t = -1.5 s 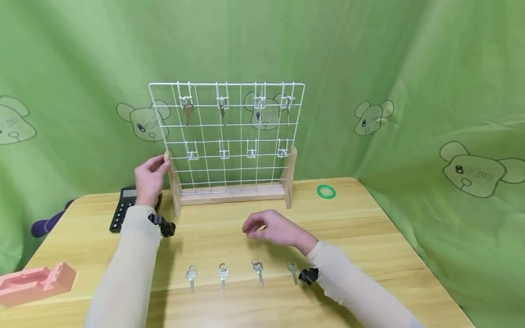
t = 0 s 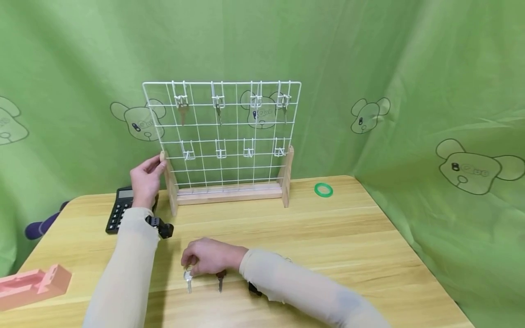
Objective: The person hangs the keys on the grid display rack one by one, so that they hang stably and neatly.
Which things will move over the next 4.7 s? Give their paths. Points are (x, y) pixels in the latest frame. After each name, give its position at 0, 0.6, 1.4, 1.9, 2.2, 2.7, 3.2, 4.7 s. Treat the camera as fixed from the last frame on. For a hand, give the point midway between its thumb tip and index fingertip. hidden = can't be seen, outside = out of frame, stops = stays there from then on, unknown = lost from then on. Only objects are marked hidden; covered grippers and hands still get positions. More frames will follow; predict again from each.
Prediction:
silver key with ring: (188, 279) (186, 279) (188, 278) (195, 256) (198, 242) (197, 217) (196, 204) (188, 165)
right hand: (201, 268) (201, 273) (204, 264) (207, 248) (210, 231) (211, 210) (211, 195) (202, 160)

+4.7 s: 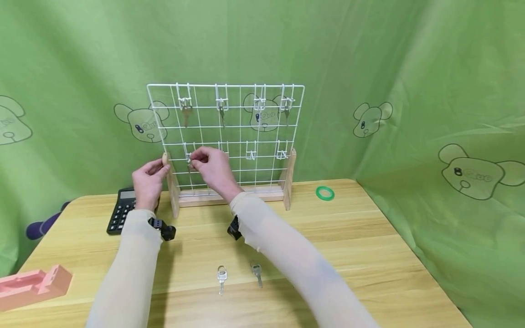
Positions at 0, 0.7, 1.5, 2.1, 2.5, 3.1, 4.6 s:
right hand: (205, 162) (207, 163) (218, 184) (229, 219) (236, 239) (236, 257) (235, 269)

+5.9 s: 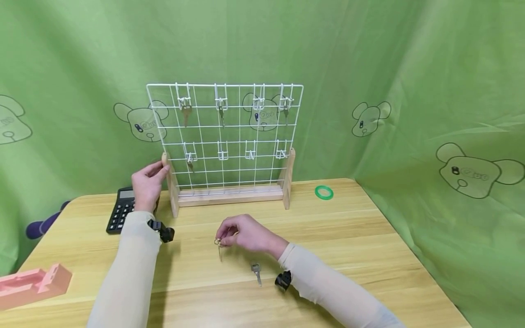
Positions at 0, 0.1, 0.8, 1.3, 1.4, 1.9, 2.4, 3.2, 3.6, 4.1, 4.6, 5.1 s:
silver key with ring: (219, 250) (219, 248) (219, 228) (222, 213) (222, 211) (225, 197) (224, 187) (225, 166) stops
right hand: (233, 240) (233, 240) (234, 221) (237, 206) (238, 203) (239, 189) (239, 179) (240, 159) (240, 160) (241, 163) (244, 183) (251, 202)

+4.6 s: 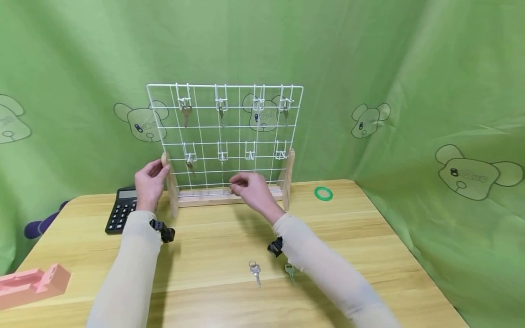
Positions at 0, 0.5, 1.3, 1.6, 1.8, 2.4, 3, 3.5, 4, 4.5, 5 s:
silver key with ring: (255, 272) (255, 272) (255, 272) (255, 272) (255, 272) (255, 273) (256, 269) (254, 250) (253, 243) (254, 225) (253, 216)
right hand: (244, 184) (251, 203) (267, 247) (266, 255) (266, 258) (265, 262) (266, 256) (267, 243) (268, 235) (270, 219) (269, 207)

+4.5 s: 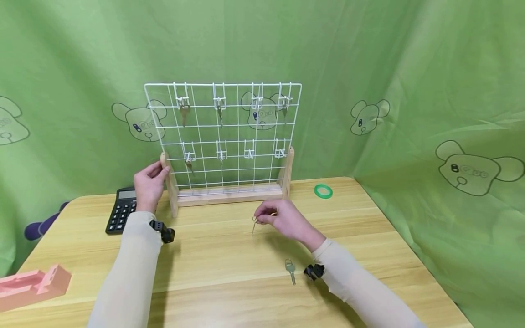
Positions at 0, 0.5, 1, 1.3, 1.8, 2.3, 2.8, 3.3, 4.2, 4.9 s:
silver key with ring: (254, 224) (253, 214) (252, 203) (252, 197) (253, 186) (251, 174) (252, 164) stops
right hand: (270, 217) (269, 206) (268, 195) (269, 189) (268, 177) (266, 167) (267, 159) (268, 159) (279, 188) (295, 226)

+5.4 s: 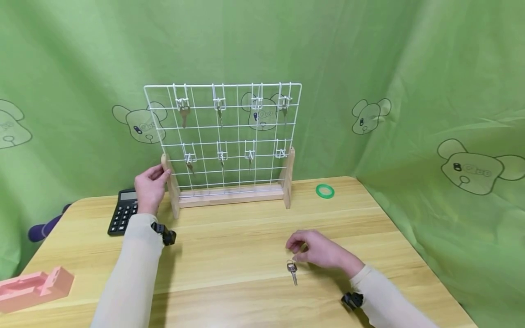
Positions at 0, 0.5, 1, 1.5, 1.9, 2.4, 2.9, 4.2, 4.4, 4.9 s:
silver key with ring: (292, 271) (292, 271) (290, 271) (289, 267) (286, 260) (285, 250) (284, 243) (285, 206) (286, 202) (286, 184)
right hand: (302, 251) (300, 260) (300, 261) (298, 255) (298, 248) (299, 241) (299, 233) (298, 198) (300, 193) (302, 176)

